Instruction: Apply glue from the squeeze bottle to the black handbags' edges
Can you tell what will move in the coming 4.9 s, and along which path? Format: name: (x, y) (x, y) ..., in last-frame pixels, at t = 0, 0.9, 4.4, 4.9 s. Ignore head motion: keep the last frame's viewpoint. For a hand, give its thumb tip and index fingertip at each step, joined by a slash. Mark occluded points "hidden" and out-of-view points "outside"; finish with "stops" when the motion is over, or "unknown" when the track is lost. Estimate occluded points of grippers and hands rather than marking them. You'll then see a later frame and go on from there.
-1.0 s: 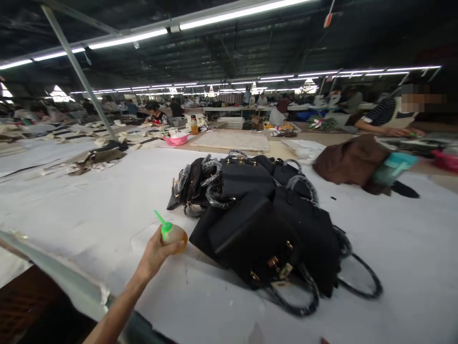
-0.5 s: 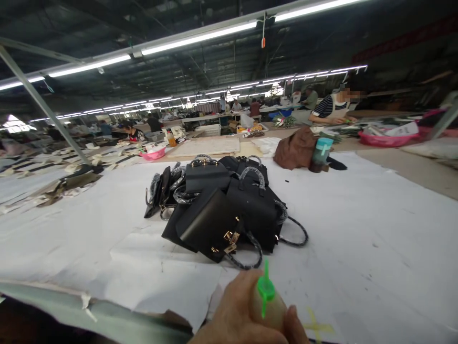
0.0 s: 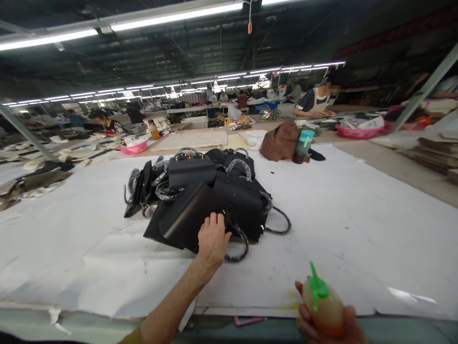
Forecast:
glue squeeze bottle with green nozzle: (323, 307) (298, 298) (399, 220) (326, 217)
black handbag with plastic-wrapped handles: (193, 220) (195, 223) (263, 272) (250, 285)
left hand: (224, 231)/(220, 221) (274, 303)/(272, 254) (233, 202)/(232, 212) (204, 203)/(205, 204)
right hand: (347, 303)/(310, 281) (314, 287)/(284, 284) (440, 207)/(353, 204) (352, 206)/(305, 208)

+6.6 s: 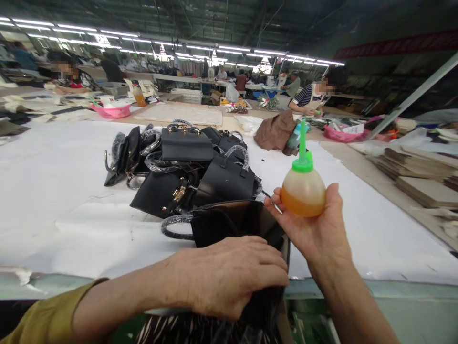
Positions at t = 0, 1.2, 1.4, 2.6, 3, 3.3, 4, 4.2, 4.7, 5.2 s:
glue squeeze bottle with green nozzle: (303, 189) (295, 187) (295, 188) (293, 202) (318, 222) (376, 265) (344, 243) (338, 239) (341, 236) (336, 232)
black handbag with plastic-wrapped handles: (240, 253) (220, 248) (224, 253) (226, 248) (232, 254) (239, 262) (209, 264) (212, 260) (212, 261) (212, 257)
left hand: (255, 296)/(289, 307) (166, 286)/(164, 293) (168, 279)/(193, 272) (206, 220)/(193, 216) (203, 222)/(207, 218) (224, 210)/(232, 208) (229, 218)/(235, 218) (233, 220)/(237, 220) (237, 218)/(239, 220) (238, 220)/(241, 221)
right hand: (334, 181)/(293, 180) (314, 179)/(294, 173) (314, 179)/(295, 173) (319, 189)/(294, 184) (352, 209)/(309, 199) (415, 256)/(348, 234) unknown

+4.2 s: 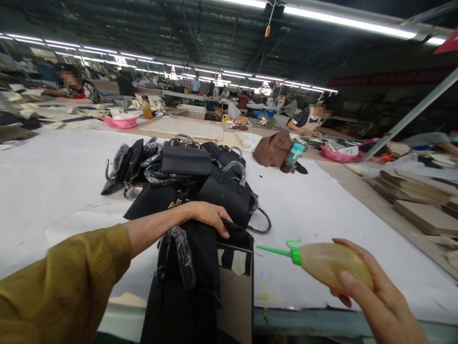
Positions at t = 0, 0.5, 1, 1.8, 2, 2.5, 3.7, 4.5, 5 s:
glue squeeze bottle with green nozzle: (331, 265) (333, 261) (327, 257) (324, 259) (325, 261) (323, 275) (322, 276) (324, 278) (329, 275)
black handbag with plastic-wrapped handles: (202, 282) (202, 283) (203, 277) (203, 283) (203, 285) (203, 287) (206, 289) (208, 294) (210, 295)
left hand: (226, 238)/(231, 238) (230, 236)/(233, 238) (231, 238)/(234, 240) (232, 239)/(234, 240) (232, 239)/(235, 241) (233, 240)/(236, 241) (234, 242)/(239, 243) (236, 248)/(237, 248) (237, 247)/(239, 247)
right hand: (340, 267)/(335, 244) (336, 270)/(338, 237) (334, 254)/(333, 238) (323, 265)/(333, 238) (322, 268)/(333, 239) (324, 285)/(334, 255) (322, 287)/(331, 258) (326, 282)/(331, 260) (330, 280)/(335, 259)

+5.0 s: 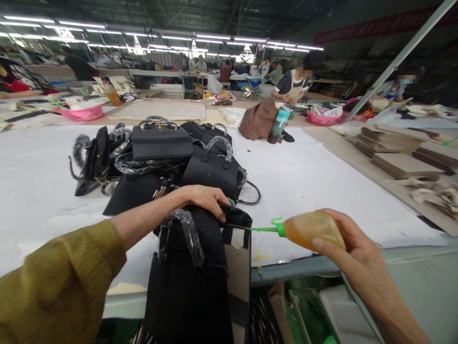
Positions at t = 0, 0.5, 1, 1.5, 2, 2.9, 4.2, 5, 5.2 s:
glue squeeze bottle with green nozzle: (312, 231) (339, 228) (343, 221) (320, 215) (315, 225) (302, 237) (285, 255) (286, 261) (284, 264)
black handbag with plastic-wrapped handles: (200, 270) (206, 247) (219, 223) (216, 226) (216, 226) (215, 224) (212, 224) (201, 252) (198, 261)
left hand: (224, 222)/(227, 222) (232, 201)/(233, 201) (241, 194)/(241, 194) (240, 193)/(240, 195) (240, 195)/(239, 195) (238, 195)/(238, 196) (233, 203)/(236, 204) unknown
right hand: (313, 236)/(318, 215) (342, 235)/(347, 208) (346, 228)/(355, 203) (322, 221)/(331, 202) (316, 231)/(323, 211) (302, 243)/(310, 223) (284, 263)/(290, 240) (287, 269)/(293, 246) (284, 272)/(292, 248)

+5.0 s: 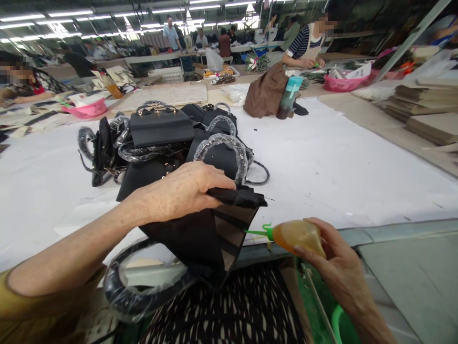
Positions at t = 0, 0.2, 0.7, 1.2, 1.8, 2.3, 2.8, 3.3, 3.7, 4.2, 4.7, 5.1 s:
glue squeeze bottle with green nozzle: (296, 237) (293, 240) (290, 248) (293, 244) (299, 246) (296, 247) (295, 249) (296, 253) (296, 250) (299, 251) (297, 257) (296, 268)
black handbag with plastic-wrapped handles: (203, 230) (199, 239) (197, 249) (198, 244) (203, 246) (202, 253) (201, 256) (203, 256) (203, 254) stops
right hand: (297, 245)/(304, 223) (294, 248)/(302, 225) (292, 258)/(299, 232) (293, 253)/(300, 229) (301, 251)/(308, 231) (296, 252)/(304, 232) (297, 248)/(301, 236) (297, 249)/(299, 237) (296, 248)/(302, 236) (299, 249)/(302, 233) (296, 256)/(299, 240) (295, 269)/(296, 248)

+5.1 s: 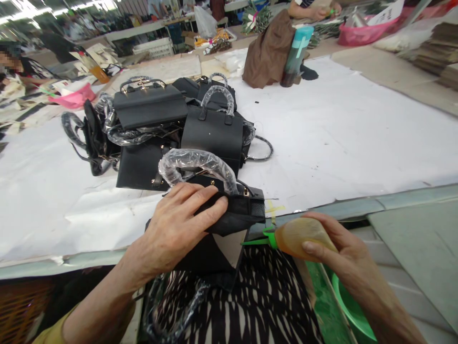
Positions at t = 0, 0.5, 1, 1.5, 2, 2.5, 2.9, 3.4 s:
glue squeeze bottle with green nozzle: (302, 239) (301, 251) (300, 261) (303, 265) (307, 265) (301, 277) (321, 283) (302, 240)
left hand: (208, 214)/(225, 202) (211, 213)/(226, 201) (214, 212)/(227, 199) (216, 210)/(226, 195) (215, 209)/(227, 195) (216, 209)/(226, 193) (215, 208)/(226, 193) (214, 204)/(228, 185)
right hand: (302, 240)/(302, 220) (301, 253)/(300, 230) (301, 262)/(296, 236) (308, 266)/(300, 240) (313, 259)/(304, 244) (308, 269)/(298, 255) (318, 292)/(321, 256) (300, 249)/(311, 223)

